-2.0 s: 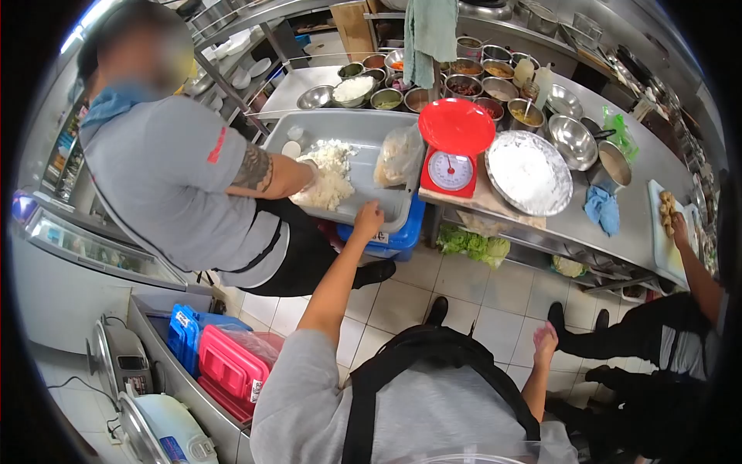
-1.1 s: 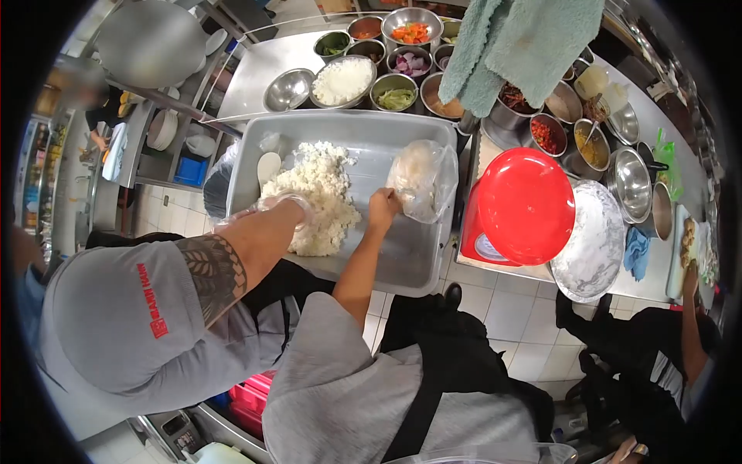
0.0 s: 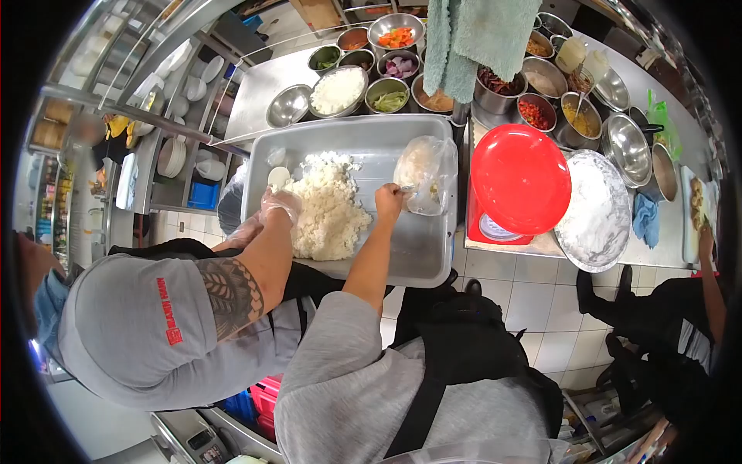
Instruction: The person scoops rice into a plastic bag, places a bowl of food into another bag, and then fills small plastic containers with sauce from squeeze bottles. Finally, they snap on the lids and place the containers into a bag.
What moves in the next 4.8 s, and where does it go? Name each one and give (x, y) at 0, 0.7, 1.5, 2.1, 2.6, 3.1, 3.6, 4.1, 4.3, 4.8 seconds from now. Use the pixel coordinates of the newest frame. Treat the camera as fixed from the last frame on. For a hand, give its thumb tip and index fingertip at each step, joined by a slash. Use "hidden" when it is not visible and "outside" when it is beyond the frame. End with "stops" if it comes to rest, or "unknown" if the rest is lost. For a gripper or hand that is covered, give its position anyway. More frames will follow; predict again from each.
clear plastic bag with rice: (424, 174) (424, 177) (421, 176) (422, 171) (426, 167) (419, 174) (415, 174) (424, 182) (425, 192) (425, 192)
left hand: (406, 191)/(399, 192) (408, 188)/(396, 185) (403, 193)/(393, 188) (412, 183)/(399, 177) (417, 173)/(405, 164) (406, 178)/(400, 174) (411, 211)/(404, 188) (441, 219)/(437, 204) (431, 269)/(431, 259) (481, 411)/(474, 408)
right hand: (527, 369)/(526, 366) (524, 372)/(523, 370) (533, 374)/(531, 371) (527, 367)/(526, 362) (534, 364)/(533, 360) (529, 363)/(531, 358) (548, 347)/(543, 345) (515, 281)/(510, 273) (500, 294)/(494, 285) (412, 275)/(413, 243)

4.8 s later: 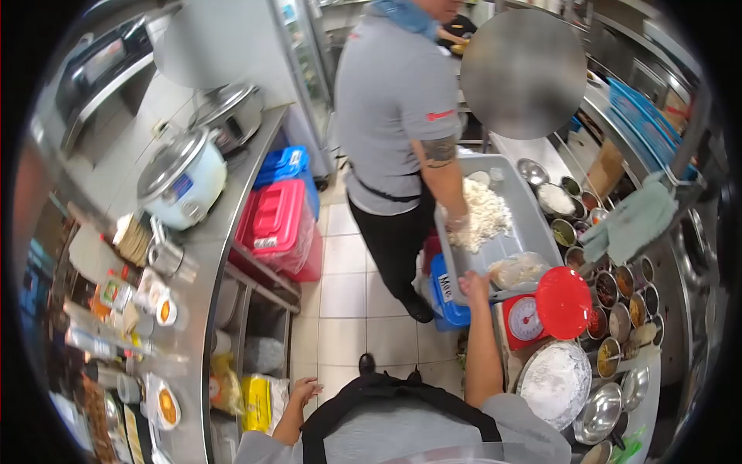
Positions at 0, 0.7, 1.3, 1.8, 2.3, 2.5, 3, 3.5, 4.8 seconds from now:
square white bowl of noodles with egg: (167, 405) (167, 405) (164, 405) (160, 404) (154, 399) (161, 389) (149, 384) stops
large clear plastic bag: (148, 398) (148, 398) (146, 396) (143, 388) (159, 388) (163, 382) (164, 375) (165, 378) (169, 389)
left hand: (318, 384)/(318, 378) (203, 429)/(210, 434) (154, 422)/(150, 413) (152, 418)/(146, 404) (165, 416)/(163, 400) (163, 413)/(160, 398) (170, 400)/(163, 401) (174, 410)/(169, 405) (178, 426)/(175, 424)
right hand: (469, 271)/(485, 271) (204, 388)/(206, 389) (164, 386)/(167, 388) (170, 389)/(169, 387) (183, 398)/(178, 392) (188, 386)/(184, 379) (177, 363)/(176, 356) (180, 394)/(182, 398) (187, 355)/(188, 355)

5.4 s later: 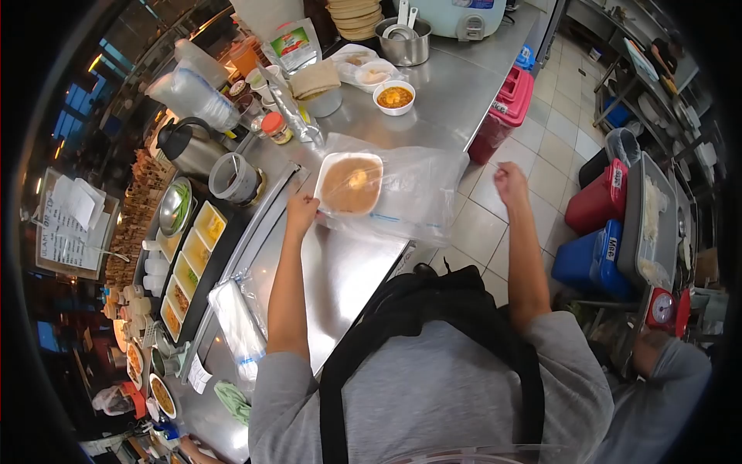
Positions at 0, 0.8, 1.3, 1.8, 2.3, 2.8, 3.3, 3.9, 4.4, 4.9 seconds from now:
square white bowl of noodles with egg: (350, 184) (354, 174) (353, 138) (342, 126) stops
large clear plastic bag: (388, 191) (357, 186) (358, 152) (350, 136) stops
light green cleaning cloth: (233, 401) (233, 401) (233, 401) (233, 401) (233, 401) (231, 400) (232, 398) (218, 410) (217, 397) (214, 385)
left hand: (316, 200)/(318, 201) (341, 209)/(347, 202) (349, 154)/(352, 154) (339, 190)/(334, 185) (282, 388)/(283, 386) (233, 405)/(240, 411) (232, 401)/(232, 403) (200, 407)/(198, 402) (129, 427)/(127, 427) (110, 414)/(109, 415)
right hand: (495, 160)/(499, 161) (373, 173)/(362, 166) (398, 162)/(394, 164) (379, 160)/(383, 147) (362, 179)/(360, 179) (339, 262)/(338, 260) (277, 403)/(274, 398) (232, 415)/(223, 404) (224, 409)/(223, 405) (218, 405)/(224, 398)

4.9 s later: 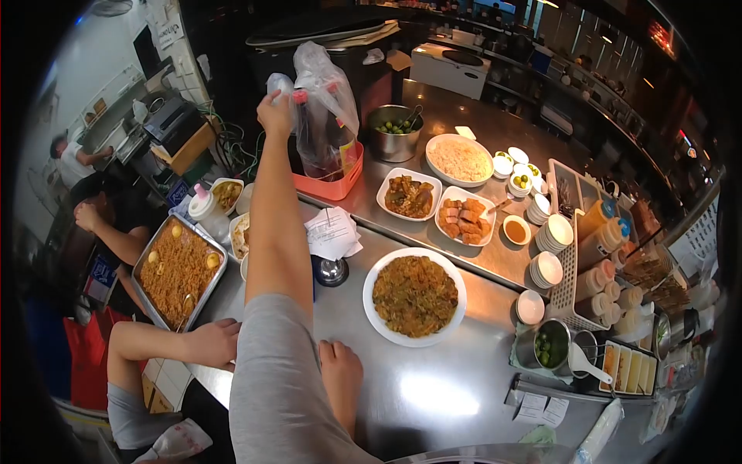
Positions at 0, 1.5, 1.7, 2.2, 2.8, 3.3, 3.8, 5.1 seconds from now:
small clear plastic bag: (279, 86) (279, 78) (276, 69) (277, 58) (631, 229) (577, 453) outside hidden
light green cleaning cloth: (539, 437) (534, 445) (534, 441) (534, 441) (535, 455) stops
left hand: (286, 95)/(280, 91) (273, 61)/(268, 60) (271, 52)/(272, 56) (252, 40)/(258, 39) (628, 191)/(632, 188) (566, 414)/(572, 412) outside unknown
right hand: (523, 457)/(528, 454) (517, 458)/(529, 450) (516, 454)/(527, 446) (519, 444)/(530, 435) (555, 447)/(580, 428) outside outside unknown

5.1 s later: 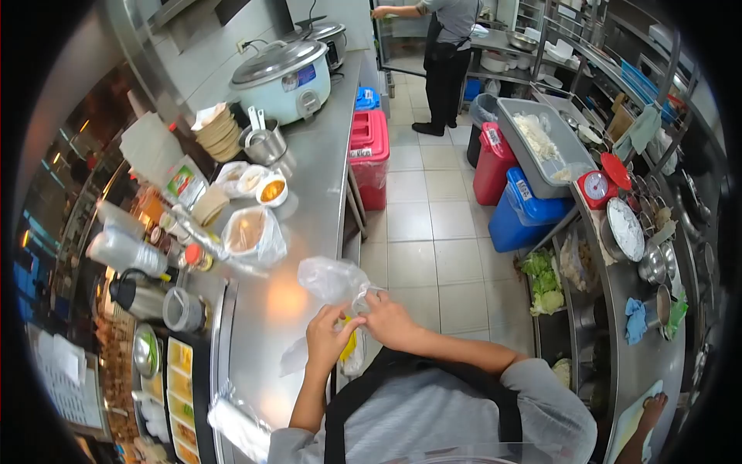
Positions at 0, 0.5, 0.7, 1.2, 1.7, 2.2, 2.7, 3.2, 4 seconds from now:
small round white cup of noodles: (272, 190) (272, 190) (272, 190) (272, 191) (291, 208) (299, 281) (283, 289) (271, 292) (283, 349)
small clear plastic bag: (335, 284) (305, 225) (299, 231) (215, 338) (234, 284) (244, 278) (236, 300) (257, 318) (239, 365)
left hand: (363, 321)/(349, 308) (307, 265)/(307, 259) (295, 266)/(295, 259) (240, 346)/(218, 337) (257, 303)/(229, 289) (281, 298)/(263, 277) (286, 314)/(265, 285) (279, 311)/(252, 294) (277, 366)/(253, 367)
right hand: (368, 322)/(367, 317) (319, 259)/(311, 241) (310, 254)/(300, 241) (282, 188)/(287, 192) (299, 190)/(296, 194) (298, 261)/(264, 264) (285, 270)/(267, 274) (280, 280)/(264, 270) (272, 331)/(250, 341)

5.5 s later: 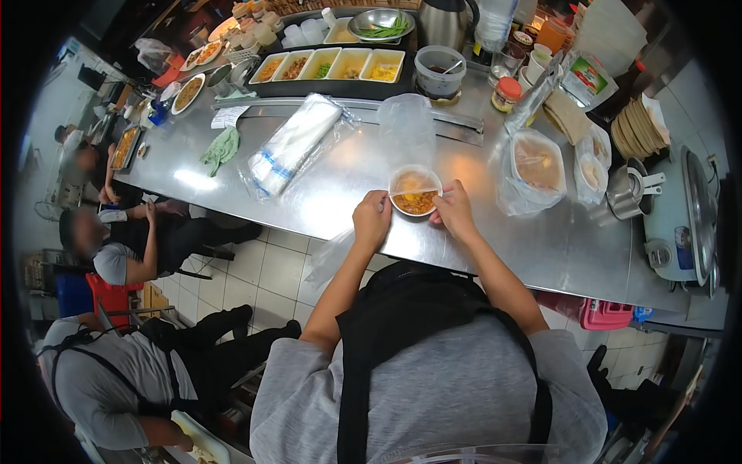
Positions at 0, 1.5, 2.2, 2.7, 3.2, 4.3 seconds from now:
small round white cup of noodles: (415, 191) (480, 196) (494, 213) (504, 217) (599, 255) (623, 214)
small clear plastic bag: (407, 139) (501, 213) (507, 217) (498, 226) (591, 257) (615, 220)
small clear plastic bag: (328, 259) hidden hidden hidden hidden (518, 214)
left hand: (388, 200)/(386, 195) (450, 213)/(473, 161) (454, 234)/(470, 184) (486, 239)/(474, 191) (567, 270)/(568, 221) (493, 170)/(493, 170)
right hand: (434, 197)/(442, 191) (519, 215)/(536, 193) (499, 220)/(499, 211) (492, 221)/(474, 211) (578, 261)/(572, 252) (528, 199)/(524, 196)

